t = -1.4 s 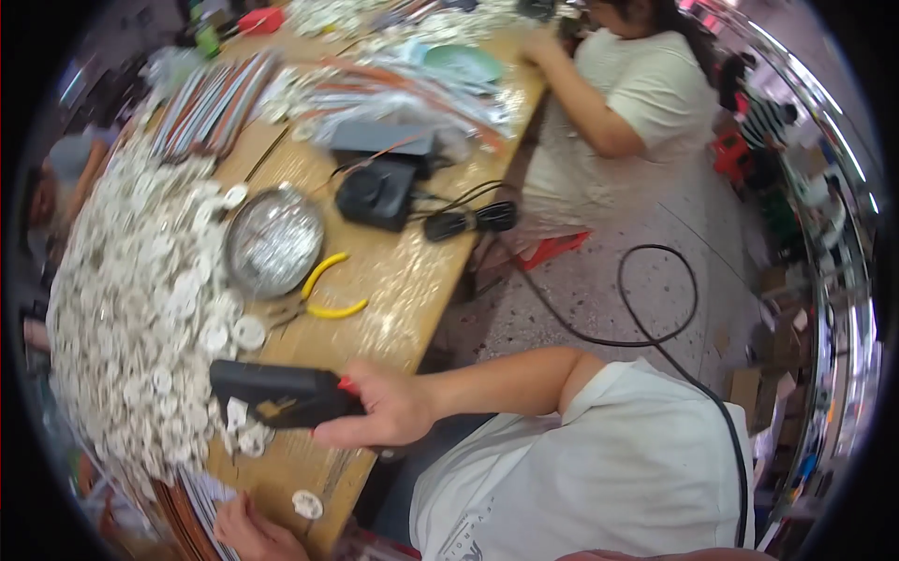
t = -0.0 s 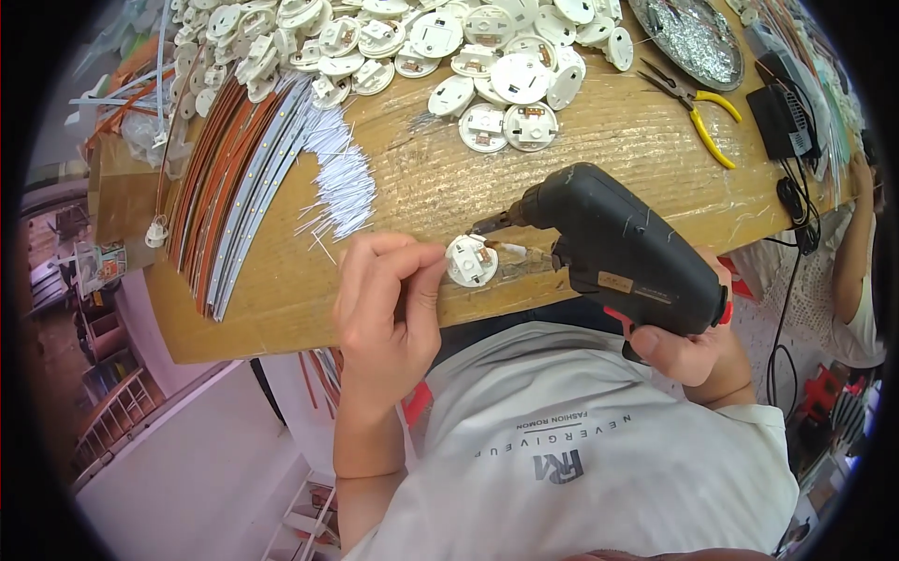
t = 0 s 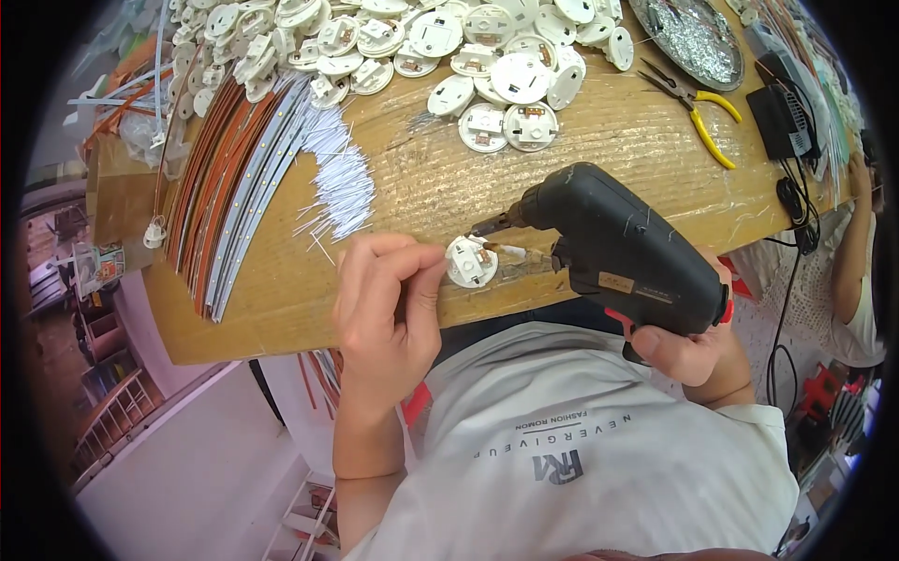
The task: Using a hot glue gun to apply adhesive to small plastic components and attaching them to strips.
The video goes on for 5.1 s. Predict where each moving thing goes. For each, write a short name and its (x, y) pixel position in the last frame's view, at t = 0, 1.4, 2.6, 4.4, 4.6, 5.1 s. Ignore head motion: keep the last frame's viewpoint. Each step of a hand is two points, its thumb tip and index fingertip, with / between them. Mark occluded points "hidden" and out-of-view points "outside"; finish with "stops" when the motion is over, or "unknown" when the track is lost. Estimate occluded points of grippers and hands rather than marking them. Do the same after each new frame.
black glue/soldering gun with red trigger: (625, 252) (627, 256) (629, 224) (572, 199) (629, 181) (608, 194)
short white wire: hidden (460, 247) (435, 259) (455, 251) hidden hidden
left hand: (439, 260)/(434, 250) (439, 254)/(442, 250) (430, 272)/(424, 261) (458, 265)/(453, 258) stops
right hand: (633, 336)/(627, 303) (640, 338)/(624, 295) (639, 317)/(625, 276) (547, 321)/(532, 266) (616, 288)/(563, 208) (581, 307)/(561, 251)

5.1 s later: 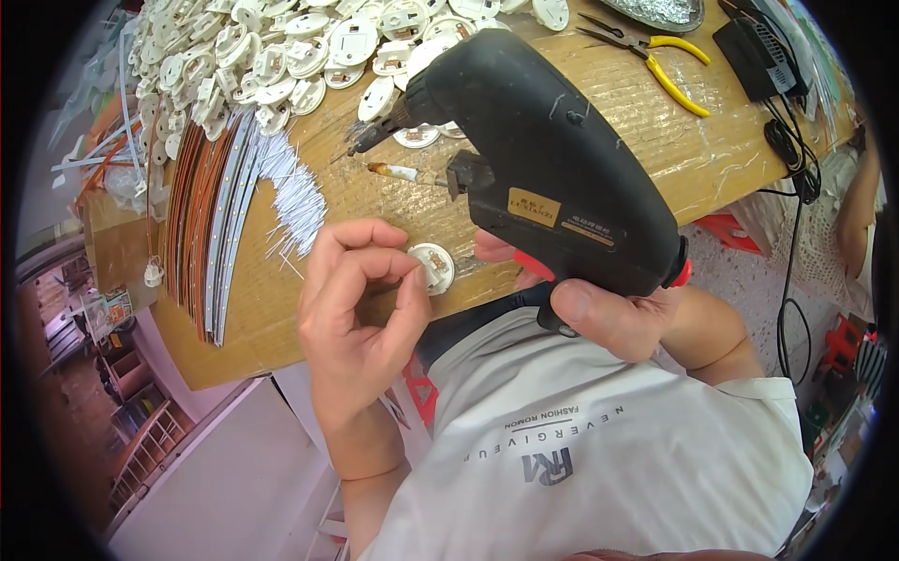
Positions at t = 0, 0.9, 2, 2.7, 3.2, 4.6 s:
black glue/soldering gun with red trigger: (555, 168) (560, 171) (594, 246) (621, 228) (639, 206) (596, 102)
round white plastic component: (428, 268) (429, 268) (429, 270) (429, 270) (429, 263) (421, 249)
short white wire: hidden hidden (428, 262) (425, 263) hidden (391, 253)
left hand: (416, 271)/(407, 266) (416, 271)/(408, 265) (420, 274)/(410, 265) (419, 276)/(408, 268) (416, 263)/(409, 261) (219, 200)/(211, 197)
right hand: (541, 297)/(511, 239) (539, 300)/(517, 242) (610, 327)/(590, 302) (624, 325)/(599, 291) (638, 322)/(596, 262) (604, 210)/(541, 167)

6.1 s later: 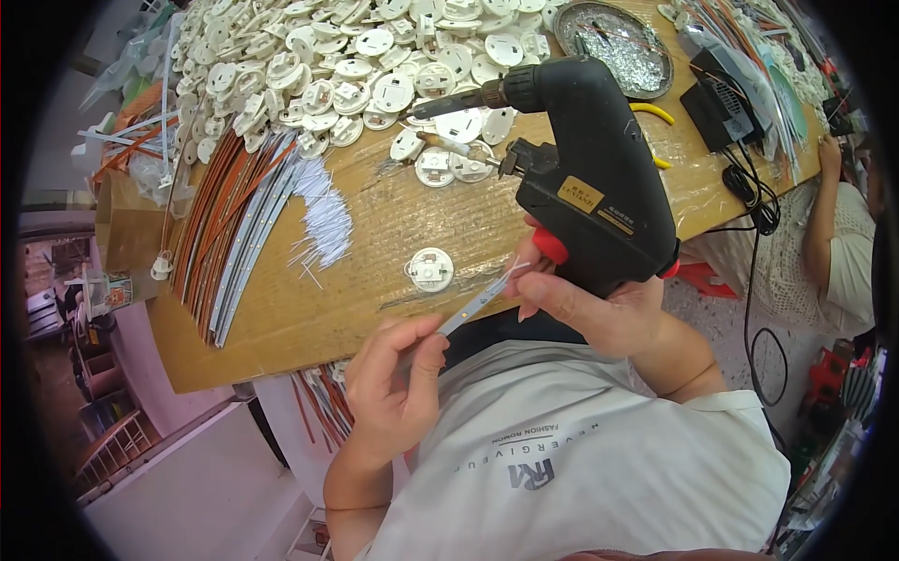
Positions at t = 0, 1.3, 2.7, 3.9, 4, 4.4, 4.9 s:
black glue/soldering gun with red trigger: (593, 175) (636, 186) (570, 308) (578, 301) (581, 298) (572, 301) (584, 295)
orange-backed white LED strip: (473, 306) (451, 327) (438, 322) stops
left hand: (434, 339)/(431, 318) (449, 340)/(446, 330) (443, 305)/(440, 301) stops
right hand: (524, 288)/(512, 221) (584, 295)/(552, 239) (603, 334)/(578, 311) (603, 327)/(579, 311) stops

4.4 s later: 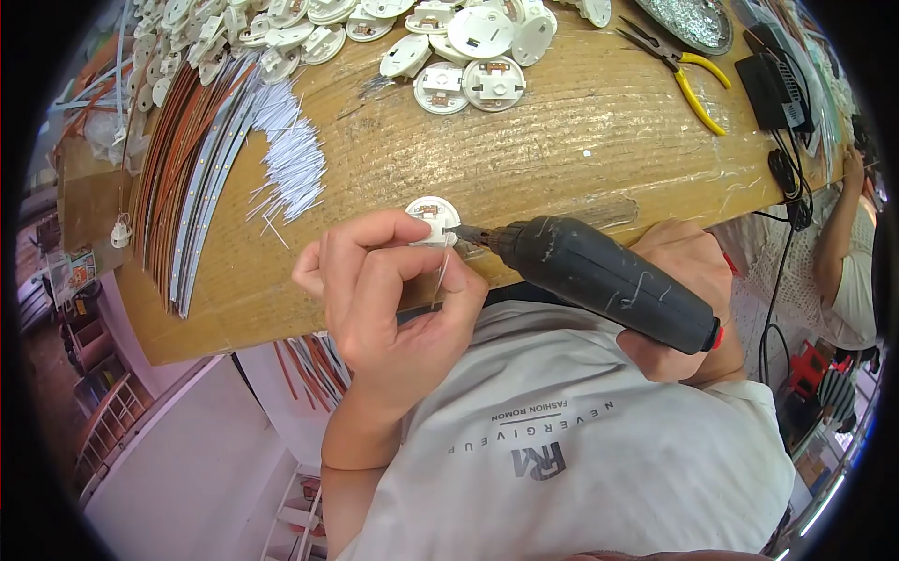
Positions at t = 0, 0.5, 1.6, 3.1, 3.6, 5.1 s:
black glue/soldering gun with red trigger: (604, 278) (618, 272) (643, 239) (635, 232) (632, 233) (606, 233)
round white plastic component: (433, 223) (433, 224) (433, 228) (427, 239) stops
orange-backed white LED strip: (437, 290) (437, 290) (430, 309) (266, 336) (246, 338) (234, 302)
left hand: (437, 261)/(434, 260) (437, 261)/(436, 258) (441, 279)/(434, 271) (405, 251)/(407, 253) (407, 251)/(406, 246) (393, 250)/(401, 248)
right hand: (630, 312)/(611, 296) (636, 310)/(615, 291) (635, 324)/(628, 273) (626, 322)/(613, 259) (623, 322)/(610, 243) (618, 317)/(610, 256)

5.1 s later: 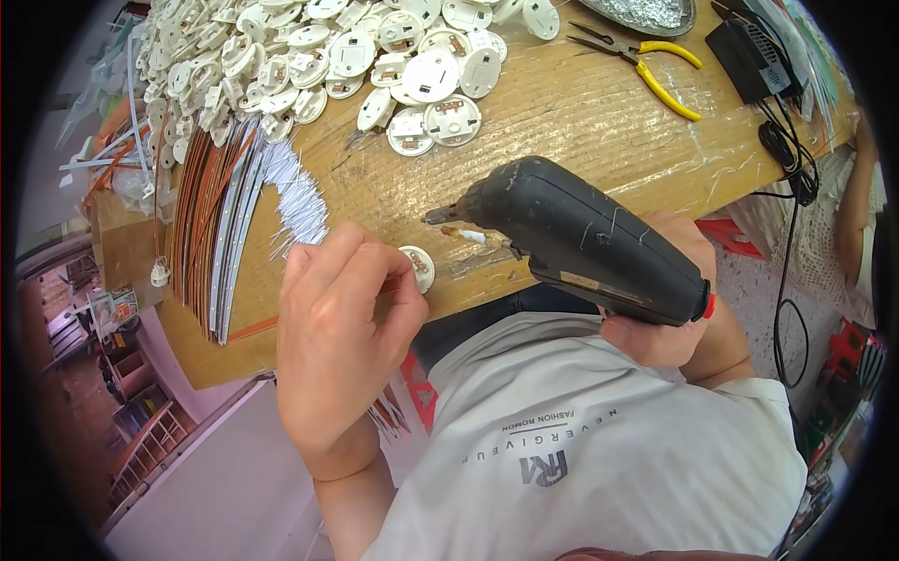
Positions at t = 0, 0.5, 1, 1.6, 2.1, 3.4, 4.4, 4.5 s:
black glue/soldering gun with red trigger: (583, 241) (582, 241) (579, 242) (576, 245) (574, 248) (571, 251) (569, 268) (562, 273)
right hand: (607, 321)/(585, 264) (605, 322)/(584, 265) (604, 319)/(585, 268) (602, 321)/(586, 273) (601, 322)/(586, 273) (602, 321)/(585, 275) (602, 341)/(583, 298) (595, 347)/(575, 305)

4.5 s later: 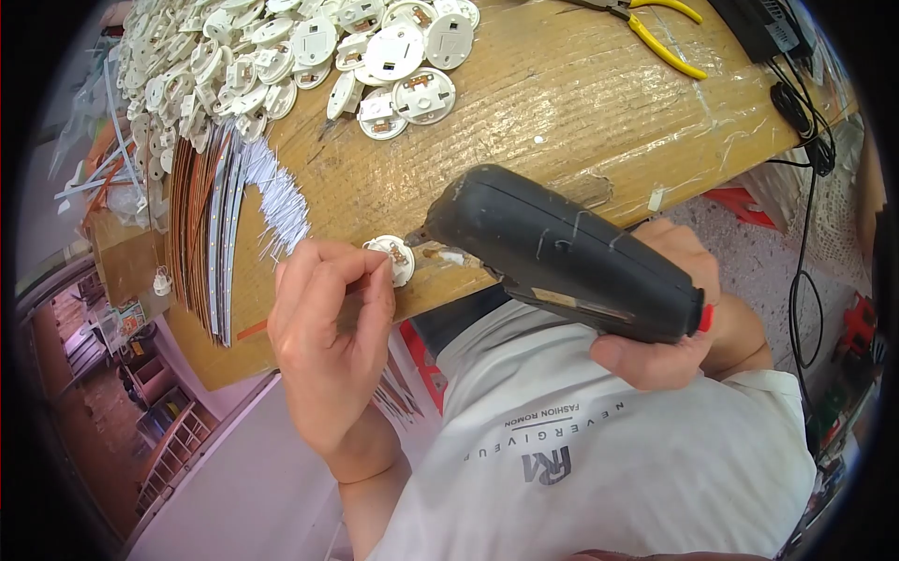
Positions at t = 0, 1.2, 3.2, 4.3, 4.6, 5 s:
black glue/soldering gun with red trigger: (559, 255) (542, 250) (541, 247) (557, 236) (554, 238) (564, 234)
right hand: (599, 336)/(574, 292) (569, 332)/(566, 320) (568, 336)/(565, 319) (575, 334)/(569, 314) stops

